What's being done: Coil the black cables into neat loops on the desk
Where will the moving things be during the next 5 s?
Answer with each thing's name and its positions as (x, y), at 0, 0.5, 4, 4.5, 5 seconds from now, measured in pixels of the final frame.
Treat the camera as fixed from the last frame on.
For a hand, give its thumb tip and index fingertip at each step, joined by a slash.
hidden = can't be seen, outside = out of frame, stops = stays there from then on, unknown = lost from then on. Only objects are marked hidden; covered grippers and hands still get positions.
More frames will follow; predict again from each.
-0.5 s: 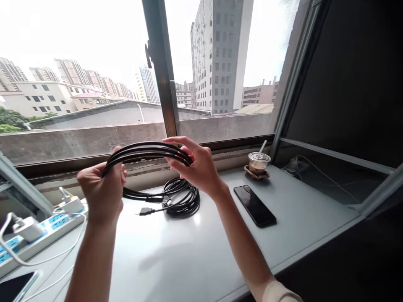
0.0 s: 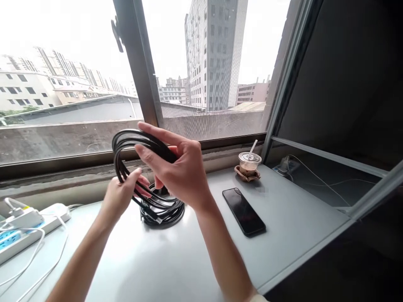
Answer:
black coiled cable: (145, 168) (144, 154) hidden hidden (127, 197)
left hand: (143, 169)/(143, 185) (158, 172)/(169, 180) unknown
right hand: (128, 152)/(132, 124) (142, 138)/(151, 108) unknown

